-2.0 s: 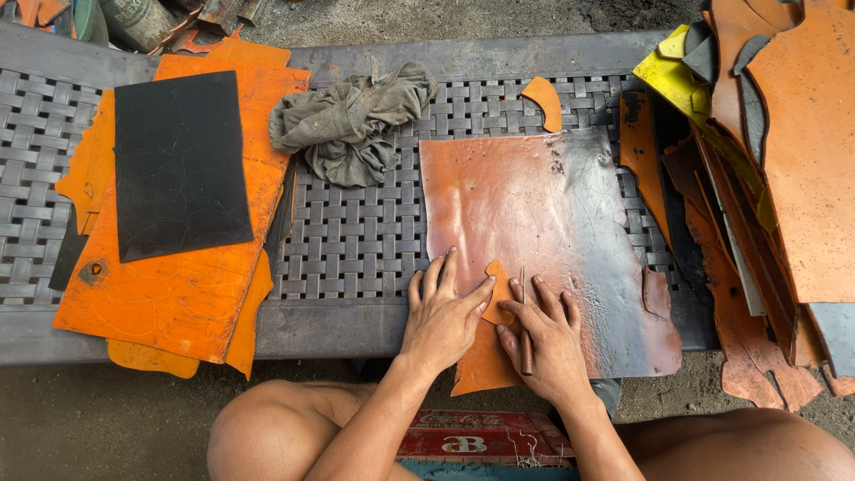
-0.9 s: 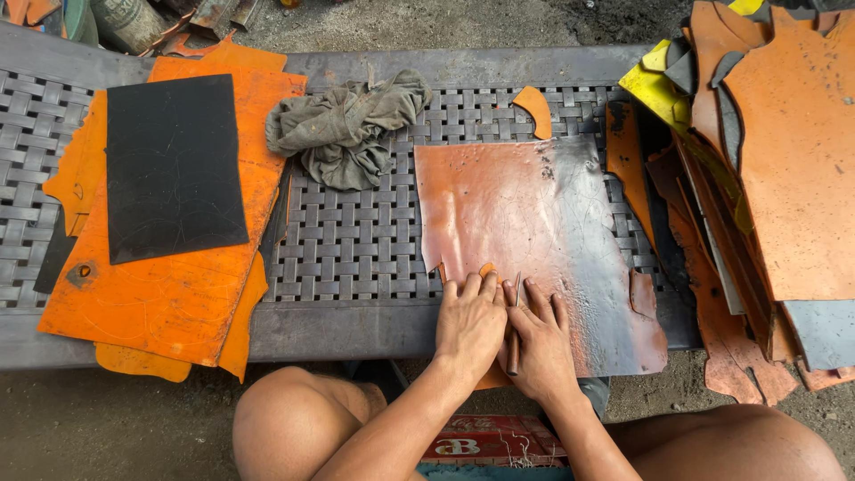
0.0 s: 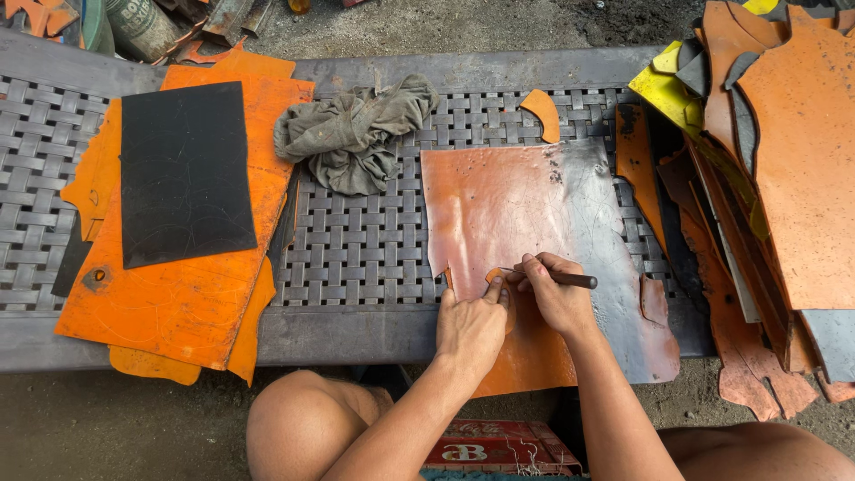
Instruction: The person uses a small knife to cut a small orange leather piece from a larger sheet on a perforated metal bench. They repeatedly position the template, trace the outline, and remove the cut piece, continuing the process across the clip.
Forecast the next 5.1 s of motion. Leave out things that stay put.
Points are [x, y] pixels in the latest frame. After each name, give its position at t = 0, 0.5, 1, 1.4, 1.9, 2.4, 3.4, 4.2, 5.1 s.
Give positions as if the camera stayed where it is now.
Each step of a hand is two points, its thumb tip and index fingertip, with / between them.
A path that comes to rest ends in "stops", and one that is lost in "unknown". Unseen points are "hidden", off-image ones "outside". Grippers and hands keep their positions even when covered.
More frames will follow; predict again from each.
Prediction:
wooden-handled awl: [558, 277] [540, 373] [528, 393] [520, 389] [606, 301] [483, 264] [486, 228] [484, 221] [664, 329]
small curved orange template: [502, 294] [505, 302] [510, 318] [512, 320] [491, 298] [490, 315] [490, 302] [486, 301] [492, 287]
left hand: [476, 322]/[498, 294] [479, 312]/[501, 286] [498, 320]/[492, 306] [497, 303]/[495, 308] [531, 317]/[524, 324] [525, 317]/[520, 315] [509, 317]/[505, 309] [508, 316]/[500, 305] [522, 322]/[508, 345]
right hand: [526, 256]/[516, 272] [517, 347]/[511, 369] [505, 357]/[500, 356] [496, 356]/[503, 363] [556, 268]/[540, 268] [461, 286]/[465, 295] [460, 239]/[476, 254] [460, 234]/[471, 246] [642, 299]/[644, 308]

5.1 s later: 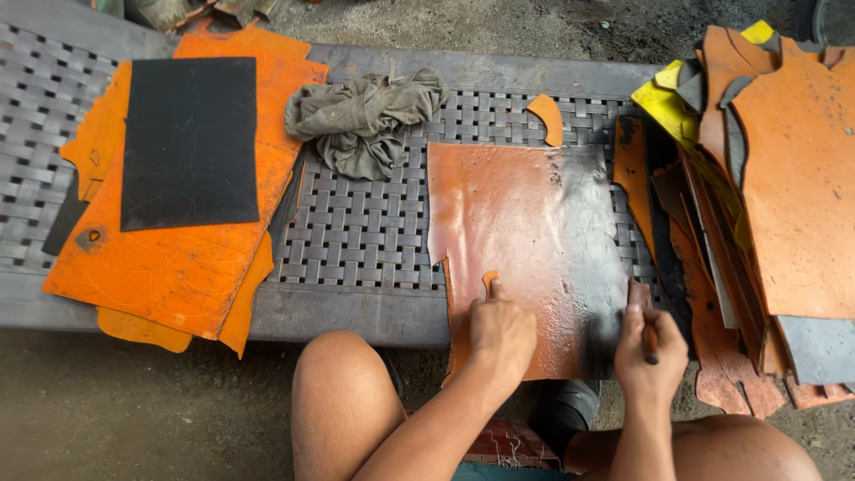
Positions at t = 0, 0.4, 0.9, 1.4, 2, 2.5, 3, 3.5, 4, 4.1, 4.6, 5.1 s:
wooden-handled awl: [649, 334] [612, 352] [627, 340] [585, 334] [545, 324] stops
small curved orange template: [490, 283] [496, 320] [504, 311] [506, 299] [519, 279] stops
glossy orange-and-gray leather sheet: [529, 261] [531, 261] [518, 253] [528, 244] stops
left hand: [516, 319]/[501, 340] [474, 356]/[481, 320] [473, 315]/[475, 314] [497, 327]/[492, 283] [509, 303]/[508, 271] [511, 301]/[510, 270] [510, 300]/[508, 271] [510, 300]/[508, 271] [480, 310]/[506, 272] stops
right hand: [631, 305]/[631, 314] [608, 330]/[613, 328] [626, 314]/[630, 307] [560, 310]/[563, 297] [510, 318]/[522, 289] stops

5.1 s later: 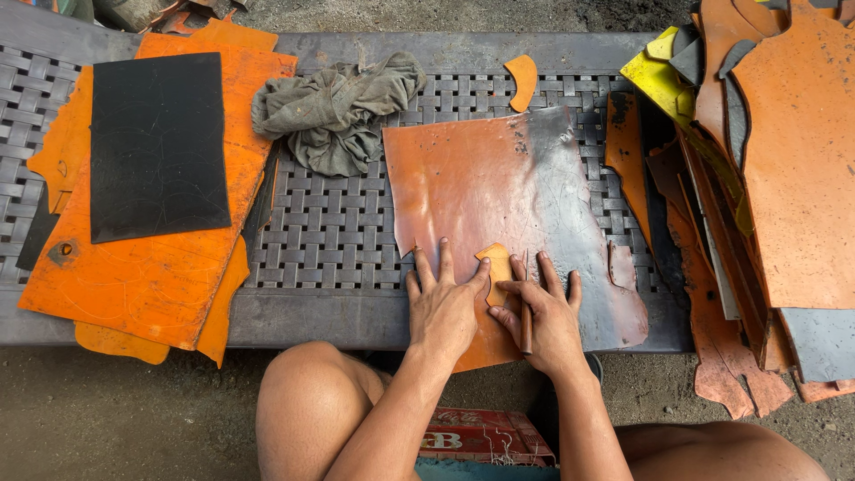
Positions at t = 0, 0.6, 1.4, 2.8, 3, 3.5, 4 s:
wooden-handled awl: [526, 318] [527, 317] [528, 316] [526, 318] [526, 317] [532, 315] [565, 209]
left hand: [463, 310]/[488, 266] [463, 309]/[489, 265] [461, 310]/[490, 265] [471, 280]/[470, 287] [479, 271]/[474, 270] [493, 299]/[486, 292] [491, 294]/[485, 298]
right hand: [490, 312]/[502, 285] [489, 311]/[501, 285] [490, 311]/[502, 285] [494, 311]/[503, 286] [492, 311]/[504, 287] [509, 314]/[512, 288] [532, 198]/[522, 220]

